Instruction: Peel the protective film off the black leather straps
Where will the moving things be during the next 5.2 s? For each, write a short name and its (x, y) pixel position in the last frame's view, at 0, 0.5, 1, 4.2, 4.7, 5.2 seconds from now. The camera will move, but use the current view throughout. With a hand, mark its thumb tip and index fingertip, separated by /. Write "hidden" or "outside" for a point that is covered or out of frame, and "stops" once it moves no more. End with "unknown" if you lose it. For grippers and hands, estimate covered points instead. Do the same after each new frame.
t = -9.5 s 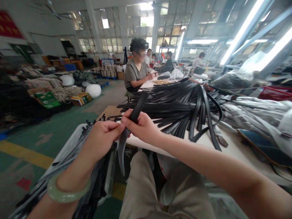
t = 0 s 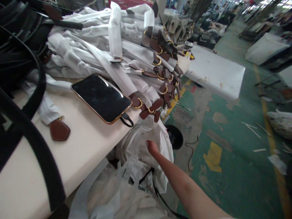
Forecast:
crumpled bunch of white plastic film: hidden (139, 168) (122, 189) hidden hidden hidden
bundle of black leather straps: (16, 67) (16, 67) (16, 67) outside outside outside
right hand: (145, 142)/(146, 140) (149, 154)/(147, 158) (137, 185)/(140, 190) unknown

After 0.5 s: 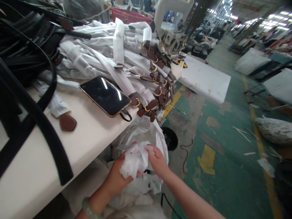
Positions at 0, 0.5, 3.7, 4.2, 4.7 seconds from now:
crumpled bunch of white plastic film: (135, 161) (120, 174) hidden hidden hidden
bundle of black leather straps: (25, 64) (25, 64) outside outside outside
left hand: (141, 174)/(140, 161) (134, 170)/(132, 167) outside outside unknown
right hand: (144, 149)/(143, 154) (133, 171)/(135, 175) unknown

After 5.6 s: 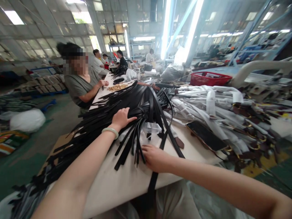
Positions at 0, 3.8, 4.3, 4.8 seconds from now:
crumpled bunch of white plastic film: (151, 134) (123, 136) (119, 139) (119, 139)
bundle of black leather straps: (123, 113) (118, 116) stops
black leather strap: (154, 176) (154, 176) (154, 176) (159, 162)
right hand: (143, 162)/(138, 158) (117, 143)/(118, 144) (110, 185)/(102, 165) (163, 188)/(153, 179)

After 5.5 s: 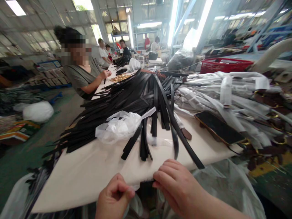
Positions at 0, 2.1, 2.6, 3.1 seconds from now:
black leather strap: (176, 151) (166, 157) (165, 157) (161, 170)
translucent film sleeve: (134, 189) hidden (132, 212) outside
right hand: (155, 182)/(156, 190) (145, 195)/(152, 196) (149, 191)/(153, 193) (148, 218)/(153, 217)

